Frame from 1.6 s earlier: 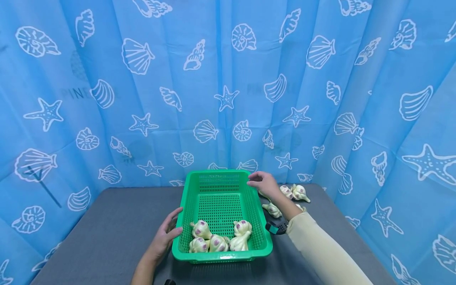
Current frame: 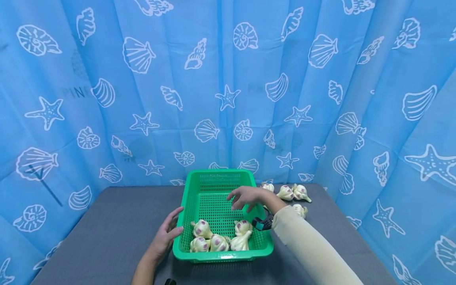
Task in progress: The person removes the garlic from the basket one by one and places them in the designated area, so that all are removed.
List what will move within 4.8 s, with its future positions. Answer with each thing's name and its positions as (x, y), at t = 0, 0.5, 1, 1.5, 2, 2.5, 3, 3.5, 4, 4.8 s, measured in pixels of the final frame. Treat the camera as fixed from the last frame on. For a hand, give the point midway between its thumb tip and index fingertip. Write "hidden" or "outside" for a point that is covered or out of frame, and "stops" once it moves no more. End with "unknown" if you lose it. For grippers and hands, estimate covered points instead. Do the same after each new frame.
white garlic bulb with purple marks: (243, 227) (243, 227) (243, 227) (238, 229) (236, 230) (233, 222) (232, 211) (234, 197) (241, 185) (259, 182)
right hand: (233, 206) (232, 216) (231, 222) (231, 226) (232, 228) (231, 220) (232, 211) (234, 196) (241, 184) (259, 180)

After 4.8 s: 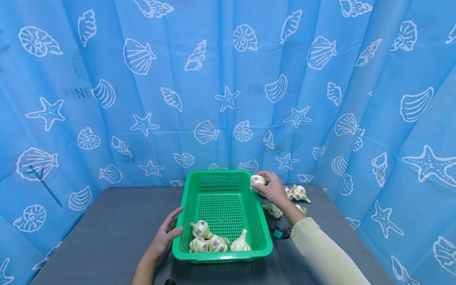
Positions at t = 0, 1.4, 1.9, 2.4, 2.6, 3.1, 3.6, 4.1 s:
white garlic bulb with purple marks: (258, 183) (290, 187) (300, 192) (308, 197) (311, 200) (312, 206) stops
right hand: (259, 180) (293, 184) (304, 188) (313, 193) (317, 196) (319, 202) stops

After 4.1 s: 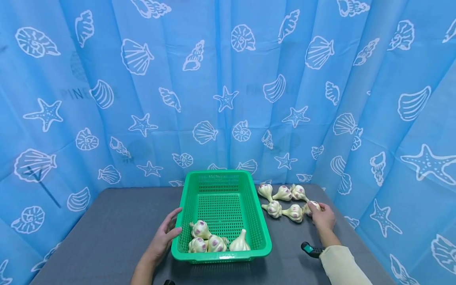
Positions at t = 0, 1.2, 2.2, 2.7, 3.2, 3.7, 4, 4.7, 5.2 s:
right hand: (319, 204) (320, 206) (321, 205) (323, 204) (323, 204) (325, 204) (328, 206) (319, 199) (299, 187)

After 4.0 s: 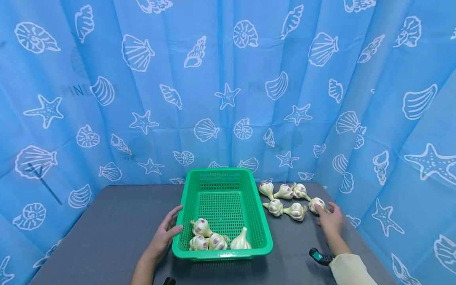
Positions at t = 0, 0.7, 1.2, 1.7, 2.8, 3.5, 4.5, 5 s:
right hand: (329, 205) (320, 198) (301, 186) (276, 180) (239, 198) (230, 216) (228, 236) (232, 240)

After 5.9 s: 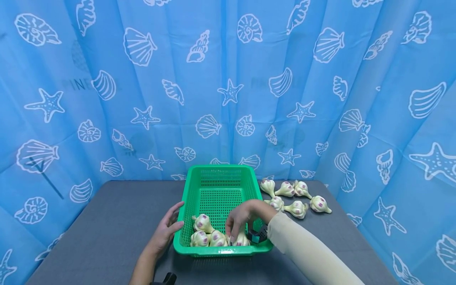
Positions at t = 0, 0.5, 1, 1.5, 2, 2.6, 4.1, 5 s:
white garlic bulb with purple marks: (240, 239) (240, 239) (240, 235) (238, 225) (241, 218) (243, 212) (257, 197) (271, 197)
right hand: (236, 240) (237, 239) (236, 233) (235, 224) (239, 217) (242, 208) (261, 192) (276, 192)

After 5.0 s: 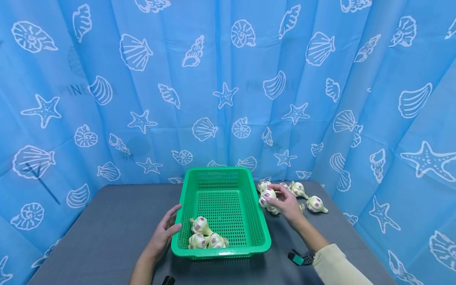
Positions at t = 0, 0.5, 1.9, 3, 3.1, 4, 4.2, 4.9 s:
white garlic bulb with purple marks: (267, 198) (270, 203) (274, 218) stops
right hand: (272, 193) (276, 198) (277, 214) (279, 215) (279, 215) (281, 216) (281, 216) (282, 212)

